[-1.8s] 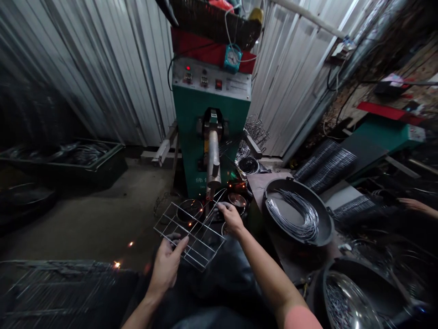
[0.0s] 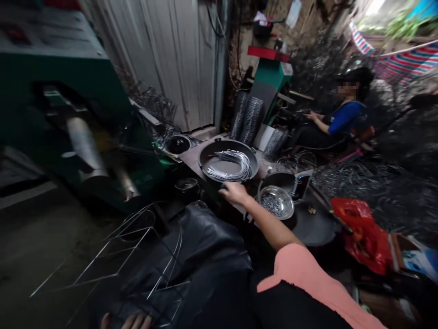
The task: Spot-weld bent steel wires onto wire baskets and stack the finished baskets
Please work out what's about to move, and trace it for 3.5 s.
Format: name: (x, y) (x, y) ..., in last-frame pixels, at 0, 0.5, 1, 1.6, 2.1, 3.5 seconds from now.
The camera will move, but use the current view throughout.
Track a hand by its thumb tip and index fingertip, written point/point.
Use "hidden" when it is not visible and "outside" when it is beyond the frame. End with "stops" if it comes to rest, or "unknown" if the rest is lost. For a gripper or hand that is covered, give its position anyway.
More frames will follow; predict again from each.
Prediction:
wire basket: hidden hidden (106, 265) (107, 265) (111, 257) (100, 251)
right hand: (233, 191)/(234, 189) (271, 206)/(272, 204) (281, 207)/(276, 209) (159, 206)/(164, 210) (135, 203)/(145, 208) (136, 232)/(137, 232)

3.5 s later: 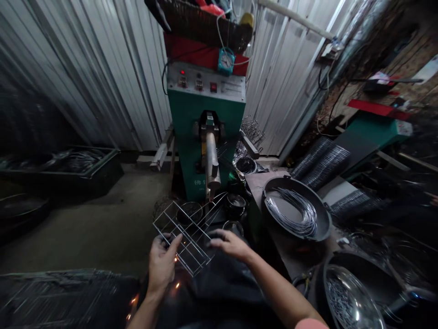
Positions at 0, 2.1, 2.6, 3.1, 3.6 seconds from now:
wire basket: hidden hidden (39, 313) (39, 313) (1, 325)

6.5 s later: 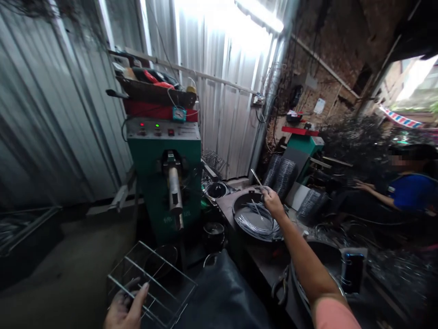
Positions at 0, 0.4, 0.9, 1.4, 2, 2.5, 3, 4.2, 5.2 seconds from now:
wire basket: (152, 285) (144, 271) (160, 262) (168, 259) (172, 256) (172, 256) (171, 258) (173, 255) (174, 249)
bent steel wire: (260, 184) (223, 250) (198, 229) (192, 229) (194, 225) (194, 224) (194, 224) (192, 224) (190, 223)
left hand: (142, 281)/(138, 279) (141, 257)/(134, 252) (155, 249)/(150, 243) (163, 242)/(159, 235) (166, 237)/(163, 232) (166, 237)/(163, 231) (165, 236)/(163, 230) (166, 237)/(161, 233) (164, 230)/(159, 228)
right hand: (261, 188)/(257, 190) (236, 207)/(234, 207) (211, 223)/(210, 224) (202, 224)/(201, 225) (202, 221)/(201, 222) (202, 220)/(202, 222) (202, 220)/(202, 223) (193, 228)/(194, 228) (191, 220)/(191, 222)

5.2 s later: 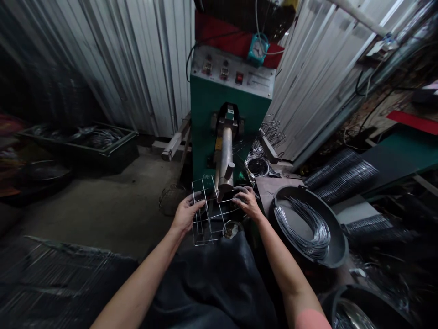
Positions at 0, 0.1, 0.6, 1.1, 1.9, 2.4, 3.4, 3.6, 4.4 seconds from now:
wire basket: (209, 214) (208, 215) (205, 217) (152, 293) (205, 269) (205, 242) (210, 224) stops
bent steel wire: (231, 200) (231, 200) (228, 208) (208, 176) (250, 240) (245, 226) (239, 208) stops
left hand: (207, 201)/(202, 193) (206, 201)/(202, 193) (202, 210)/(199, 199) (124, 272)/(115, 290) (177, 280)/(177, 283) (208, 245)/(198, 234) (206, 217)/(200, 214) (206, 215)/(200, 212) (208, 211)/(201, 209)
right hand: (233, 198)/(232, 200) (232, 198)/(232, 200) (228, 208)/(229, 208) (252, 266)/(250, 240) (237, 290)/(234, 294) (221, 256)/(219, 260) (227, 205)/(230, 206) (227, 203)/(229, 204) (227, 201)/(229, 202)

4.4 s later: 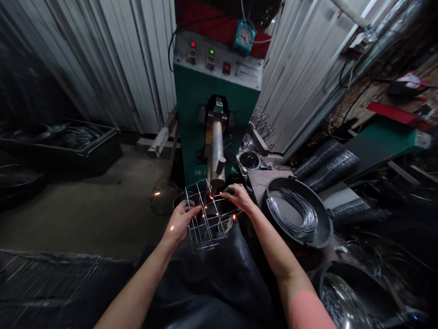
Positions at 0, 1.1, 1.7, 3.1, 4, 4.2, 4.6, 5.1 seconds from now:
wire basket: (205, 217) (203, 209) (204, 209) (175, 258) (198, 319) (200, 313) (200, 295) (199, 289)
bent steel wire: (230, 201) (229, 194) (228, 196) (222, 202) (212, 205) (210, 204) (211, 198) (210, 196)
left hand: (202, 206)/(195, 204) (200, 202)/(192, 201) (201, 196)/(192, 197) (142, 246)/(145, 238) (203, 216)/(205, 203) (201, 216)/(206, 206) (193, 207)/(204, 198) (195, 207)/(203, 198)
right hand: (221, 195)/(223, 195) (219, 198)/(222, 196) (219, 193)/(222, 193) (254, 217)/(250, 208) (225, 208)/(221, 201) (226, 211)/(218, 200) (225, 205)/(217, 198) (221, 202)/(215, 196)

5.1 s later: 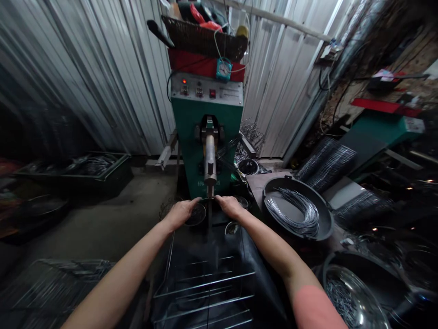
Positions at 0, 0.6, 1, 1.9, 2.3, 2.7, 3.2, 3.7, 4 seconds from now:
wire basket: (204, 281) (206, 281) (207, 278) (216, 263) (215, 266) (211, 269) (207, 266) (203, 270) (204, 272)
left hand: (196, 209)/(202, 201) (199, 204)/(203, 203) (199, 202)/(201, 203) (204, 201)/(202, 206) stops
right hand: (219, 203)/(213, 199) (216, 201)/(215, 201) (224, 202)/(224, 204) stops

